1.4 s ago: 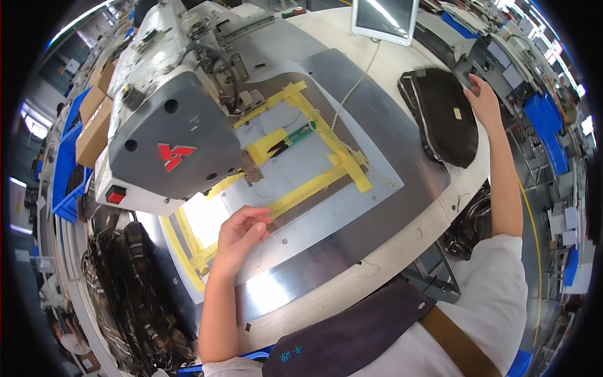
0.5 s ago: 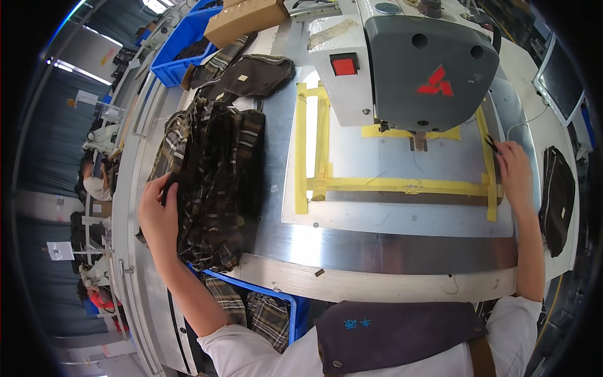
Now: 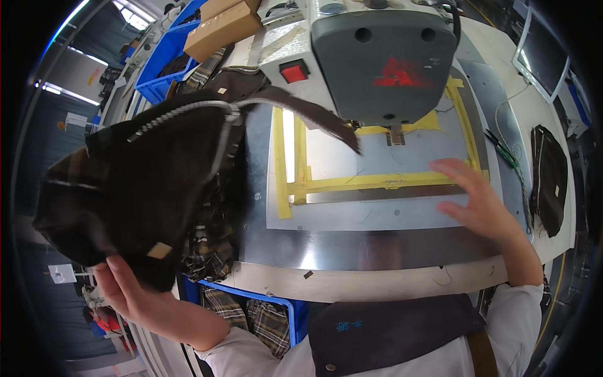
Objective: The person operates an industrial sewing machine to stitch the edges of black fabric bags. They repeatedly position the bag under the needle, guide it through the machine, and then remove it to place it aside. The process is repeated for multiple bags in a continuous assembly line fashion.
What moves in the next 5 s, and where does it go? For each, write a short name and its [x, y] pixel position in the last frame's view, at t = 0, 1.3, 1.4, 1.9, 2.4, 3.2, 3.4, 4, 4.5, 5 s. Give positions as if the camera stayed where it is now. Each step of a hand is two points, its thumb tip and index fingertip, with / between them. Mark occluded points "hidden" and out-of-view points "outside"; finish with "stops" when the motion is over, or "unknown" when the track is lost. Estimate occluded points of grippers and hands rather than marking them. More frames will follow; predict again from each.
black zippered fabric bag: [137, 188] [406, 229] [407, 222] [389, 231] [380, 230] [378, 235] [380, 232] [381, 230] stops
left hand: [108, 252]/[102, 239] [393, 171]/[383, 162] [392, 167]/[380, 159] [379, 179]/[384, 160] [377, 172]/[385, 164] [383, 188]/[382, 178] [388, 179]/[389, 172] [379, 179]/[388, 172] [375, 182]/[386, 173] [384, 179]/[387, 168]
right hand: [440, 208]/[434, 166] [406, 177]/[404, 175] [410, 166]/[405, 166] [402, 175]/[403, 170] [400, 169]/[397, 167] [399, 192]/[402, 186] [400, 181]/[401, 175] [398, 166]/[399, 170] [401, 177]/[401, 175] [405, 183]/[402, 173]

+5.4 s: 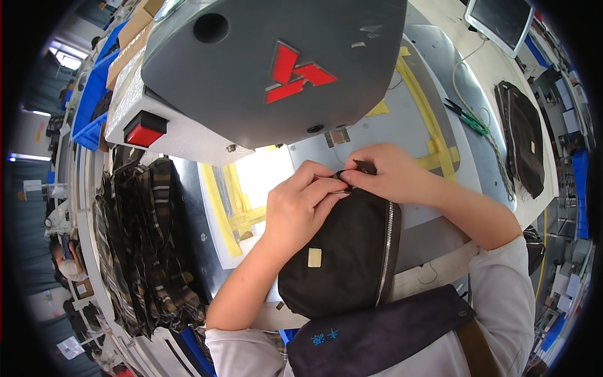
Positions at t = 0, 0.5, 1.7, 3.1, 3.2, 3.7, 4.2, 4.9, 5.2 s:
left hand: [338, 191]/[336, 185] [333, 188]/[330, 182] [335, 196]/[332, 189] [332, 186]/[328, 179] [329, 183]/[325, 177] stops

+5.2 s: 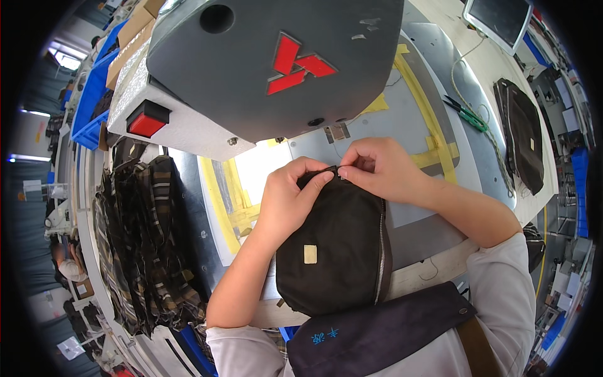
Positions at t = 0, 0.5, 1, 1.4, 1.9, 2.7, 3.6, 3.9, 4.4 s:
black zippered fabric bag: [334, 243] [334, 244] [335, 241] [335, 242] [332, 241] [347, 228] [339, 217] stops
left hand: [327, 176]/[322, 172] [328, 176]/[323, 172] [326, 173]/[322, 168] [326, 170]/[322, 166] [324, 167]/[320, 163] [329, 151]/[320, 148] [328, 133]/[324, 122] [325, 133]/[321, 122] [321, 148]/[315, 132]
right hand: [343, 172]/[347, 172] [346, 172]/[350, 174] [344, 177]/[347, 172] [344, 176]/[349, 170] [351, 171]/[352, 163] [354, 143]/[359, 136] [353, 137]/[345, 136] [355, 143]/[341, 138] [350, 147]/[343, 141]

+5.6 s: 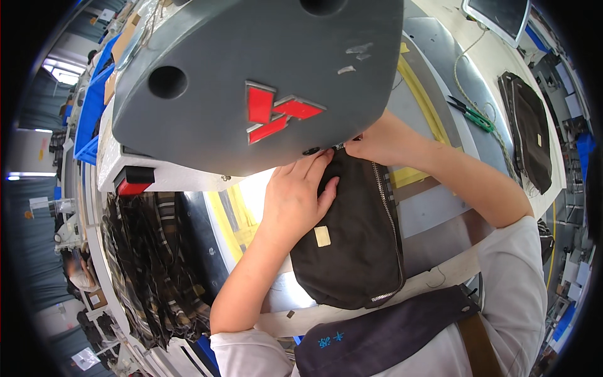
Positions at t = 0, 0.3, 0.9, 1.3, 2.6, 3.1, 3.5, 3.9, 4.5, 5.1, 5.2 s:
left hand: [329, 180]/[328, 154] [329, 179]/[329, 154] [328, 180]/[329, 156] [329, 180]/[329, 157] [327, 181]/[329, 153] [325, 181]/[324, 152] [319, 173]/[314, 149] [324, 173]/[314, 154] [328, 180]/[326, 156] stops
right hand: [349, 145]/[346, 132] [349, 144]/[348, 130] [350, 137]/[347, 128] [357, 147]/[350, 144] [368, 165]/[346, 145] [365, 162]/[345, 143] [363, 153]/[348, 137] [363, 154]/[350, 141] [370, 164]/[348, 145] stops

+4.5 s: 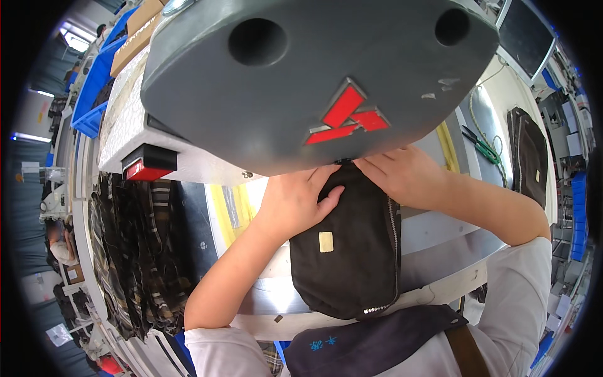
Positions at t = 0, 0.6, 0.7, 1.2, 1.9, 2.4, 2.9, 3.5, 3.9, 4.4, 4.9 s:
black zippered fabric bag: [347, 241] [346, 239] [346, 240] [345, 234] [324, 243] [338, 286] [340, 289] [340, 289] [340, 288] [338, 289] [350, 298]
green thread snips: [482, 146] [482, 146] [482, 146] [482, 146] [482, 146] [482, 146] [437, 209] [446, 204] [375, 198] [373, 195] [450, 124]
left hand: [335, 188]/[338, 164] [332, 186]/[336, 162] [333, 186]/[337, 162] [332, 177]/[330, 155] [306, 165]/[295, 153] [346, 243]/[343, 228] [350, 244]/[349, 230] [350, 244]/[351, 229] [350, 244]/[352, 230] [350, 247]/[351, 237] [355, 252]/[353, 262]
right hand: [379, 178]/[361, 156] [378, 176]/[361, 154] [378, 176]/[361, 155] [376, 165]/[366, 152] [351, 174]/[343, 157] [433, 196]/[433, 178] [443, 167]/[446, 160] [436, 216]/[433, 198] [388, 199]/[388, 194] [374, 204]/[385, 191] [392, 265]/[389, 229]

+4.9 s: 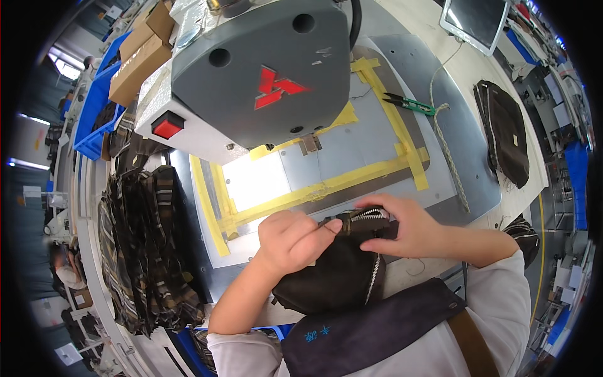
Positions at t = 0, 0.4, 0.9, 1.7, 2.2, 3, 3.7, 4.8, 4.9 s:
black zippered fabric bag: [334, 266] [346, 252] [367, 253] [355, 236] [355, 237] [352, 242] stops
left hand: [333, 221]/[330, 227] [328, 225]/[325, 240] [339, 223]/[340, 181] [323, 183]/[315, 168] [321, 191]/[323, 182] [317, 186]/[314, 183] [314, 182]/[309, 181] [321, 192]/[319, 184] [322, 196]/[323, 187]
right hand: [371, 233]/[363, 200] [355, 206]/[346, 177] [345, 221]/[324, 200] [341, 176]/[337, 158] [334, 166]/[330, 165] [330, 185]/[327, 177] [337, 192]/[332, 188] [338, 194]/[339, 190] [337, 187]/[340, 180]

